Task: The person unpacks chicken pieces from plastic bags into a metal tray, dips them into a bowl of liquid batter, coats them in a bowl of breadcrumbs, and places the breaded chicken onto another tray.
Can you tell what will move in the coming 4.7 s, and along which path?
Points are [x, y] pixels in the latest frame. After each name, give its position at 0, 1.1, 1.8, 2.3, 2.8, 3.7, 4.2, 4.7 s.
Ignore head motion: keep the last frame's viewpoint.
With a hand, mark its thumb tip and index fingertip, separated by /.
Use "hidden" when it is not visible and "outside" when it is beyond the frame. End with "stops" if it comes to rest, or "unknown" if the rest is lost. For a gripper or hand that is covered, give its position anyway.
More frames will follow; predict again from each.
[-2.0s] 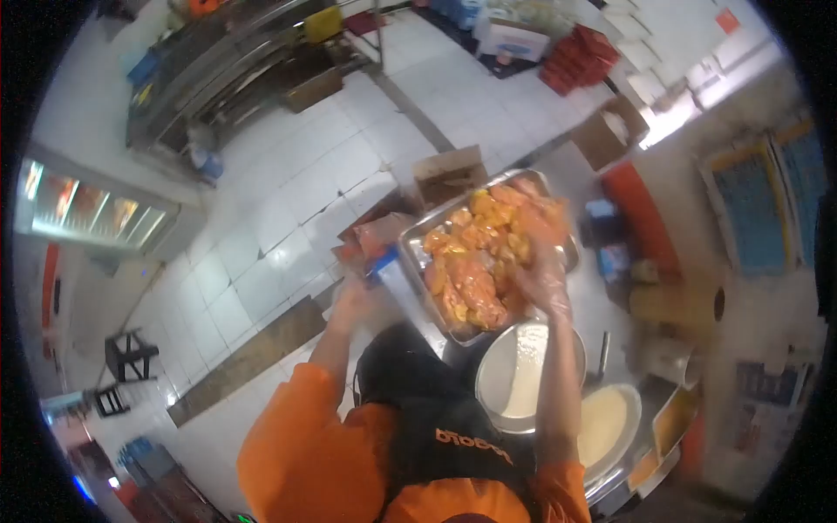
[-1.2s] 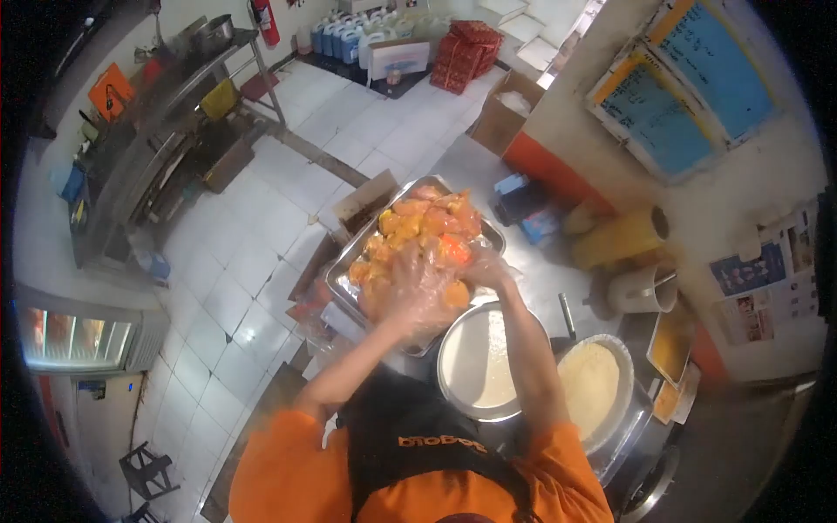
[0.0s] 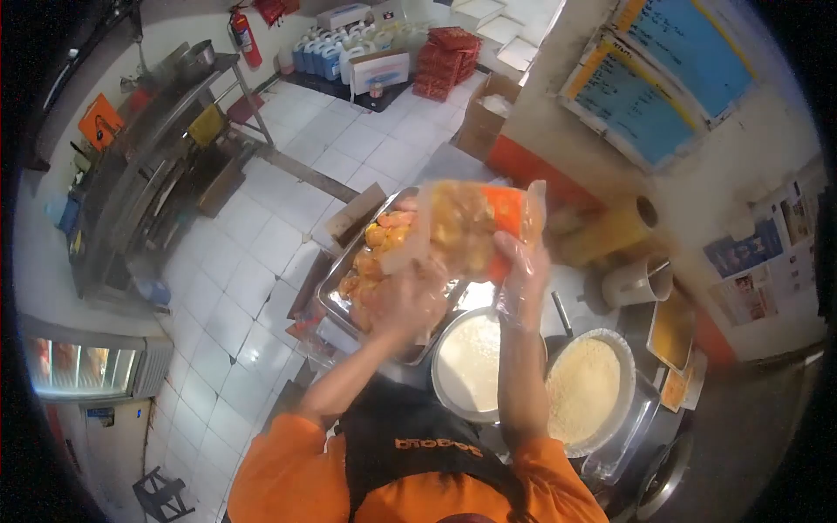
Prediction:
clear plastic chicken bag with orange label: [473, 229] [433, 238] [457, 302] [487, 346] [524, 418] [473, 332] [380, 270] [438, 279]
left hand: [447, 287]/[426, 263] [409, 223]/[399, 216] [416, 271]/[410, 250] [441, 353]/[456, 331] [443, 423]/[461, 407] [373, 283]/[376, 266] [368, 288]/[375, 284] [361, 264]/[363, 259]
right hand: [505, 235]/[511, 209] [431, 262]/[433, 251] [429, 345]/[422, 330] [482, 377]/[463, 351] [500, 448]/[494, 414] [429, 394]/[432, 363] [371, 327]/[399, 267] [427, 284]/[408, 271]

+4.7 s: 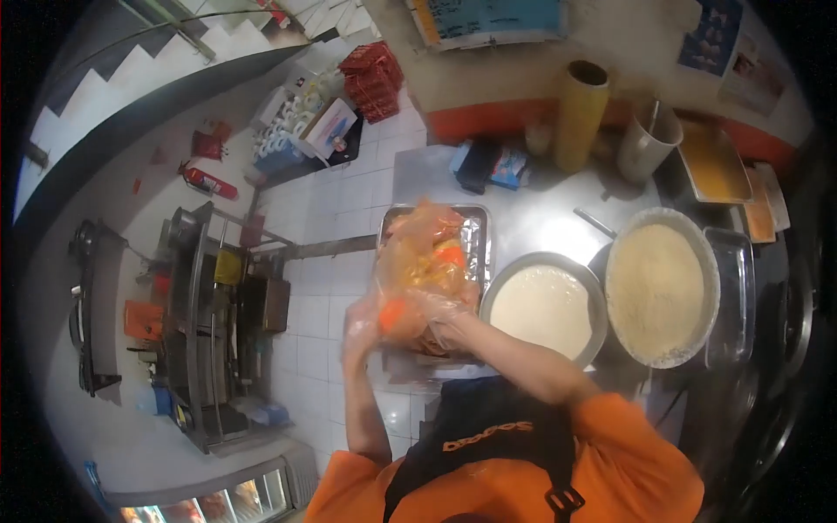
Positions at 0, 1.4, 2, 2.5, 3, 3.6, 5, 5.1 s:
clear plastic chicken bag with orange label: [412, 281] [406, 271] [398, 266] [305, 274] [353, 351] [378, 358] stops
clear plastic chicken bag with orange label: [449, 259] [449, 259] [449, 259] [449, 259] [449, 259] [449, 259] [365, 284] [360, 284]
left hand: [371, 302]/[375, 296] [386, 251]/[392, 249] [363, 279]/[366, 267] [295, 332]/[288, 320] [369, 375]/[369, 369] [359, 327]/[333, 321] [427, 318]/[387, 297] [425, 317]/[386, 296]
right hand: [408, 290]/[393, 288] [407, 282]/[389, 284] [432, 249]/[397, 294] [439, 249]/[436, 222] [424, 277]/[415, 256] [404, 299]/[387, 286] [426, 266]/[435, 261] [423, 263]/[431, 256]

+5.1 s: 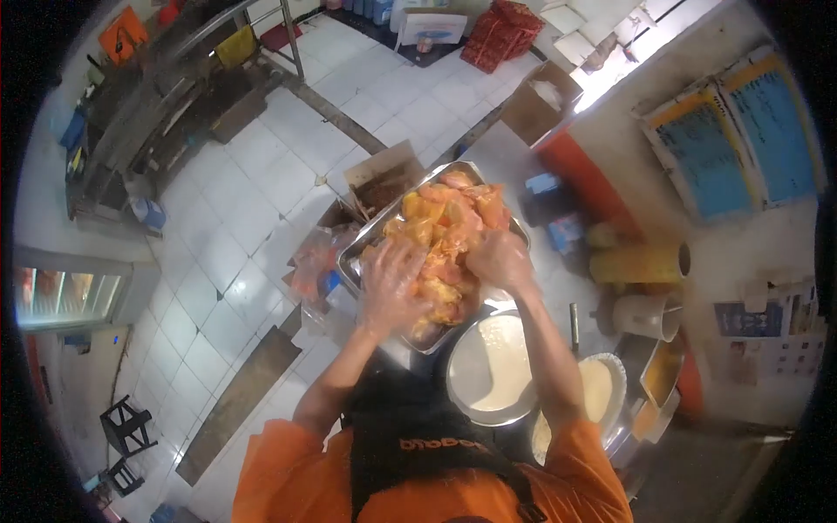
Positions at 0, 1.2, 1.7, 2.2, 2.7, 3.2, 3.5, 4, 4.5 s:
clear plastic chicken bag with orange label: [451, 243] [513, 276] [517, 259] [490, 259] [500, 292] [497, 312] [519, 385] [510, 410] [523, 351]
left hand: [434, 298]/[423, 252] [470, 208]/[502, 208] [523, 241]/[521, 223] [465, 248]/[469, 219] [454, 255]/[455, 218] [489, 370]/[497, 352] [481, 448]/[488, 429] [413, 465]/[410, 449] [421, 391]/[425, 372]
right hand: [478, 254]/[487, 254] [514, 349]/[547, 311] [536, 267]/[522, 254] [510, 315]/[493, 290] [516, 386]/[505, 333] [518, 374]/[510, 346] [553, 490]/[533, 433] [550, 511]/[545, 479] [564, 465]/[553, 433]

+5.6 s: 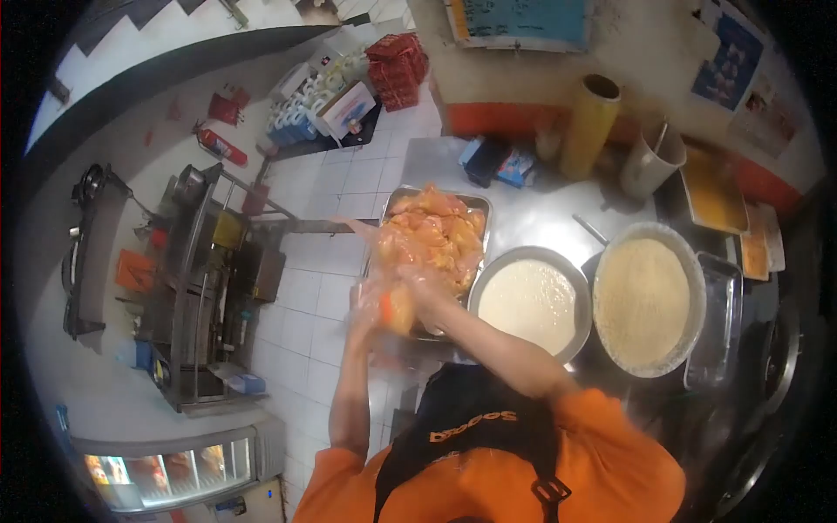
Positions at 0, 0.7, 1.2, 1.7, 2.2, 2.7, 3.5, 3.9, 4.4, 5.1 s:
clear plastic chicken bag with orange label: [396, 281] [400, 248] [394, 243] [381, 230] [391, 241] [387, 246] [317, 298] [378, 323] [402, 319] [387, 316]
left hand: [383, 285]/[384, 279] [410, 274]/[398, 243] [394, 241]/[384, 228] [377, 224]/[381, 219] [377, 210]/[380, 207] [366, 210]/[363, 208] [281, 329]/[281, 327] [362, 344]/[364, 347] [408, 330]/[394, 326] [385, 368]/[377, 360]
right hand: [392, 274]/[391, 270] [401, 237]/[389, 245] [413, 231]/[397, 229] [442, 210]/[400, 226] [453, 224]/[437, 236] [446, 243]/[452, 234] [405, 271]/[414, 238] [423, 279]/[417, 238] [433, 262]/[426, 240] [425, 275]/[418, 257]

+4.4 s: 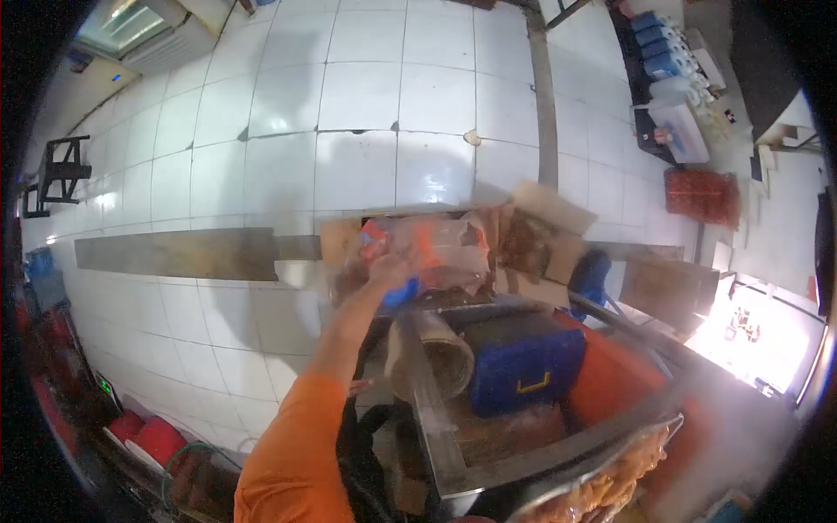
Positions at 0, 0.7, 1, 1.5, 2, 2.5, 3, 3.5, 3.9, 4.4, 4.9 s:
left hand: [410, 270]/[412, 242] [347, 326]/[357, 301] [385, 506]/[395, 468] outside outside outside unknown
right hand: [572, 470]/[604, 459] [569, 517]/[595, 504] outside outside outside outside outside outside outside outside outside

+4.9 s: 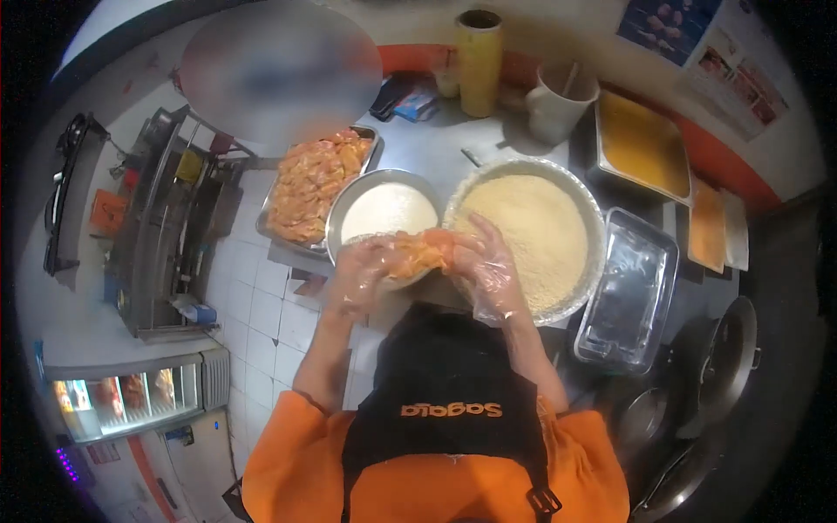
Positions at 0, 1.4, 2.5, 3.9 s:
boneless chicken piece: [421, 252] [359, 226] [509, 218] [526, 209]
left hand: [395, 256]/[401, 245] [356, 223]/[351, 217] [483, 220]/[478, 219] [483, 235]/[486, 207]
right hand: [459, 253]/[470, 217] [531, 229]/[530, 216] [552, 252]/[561, 240] [526, 227]/[535, 207]

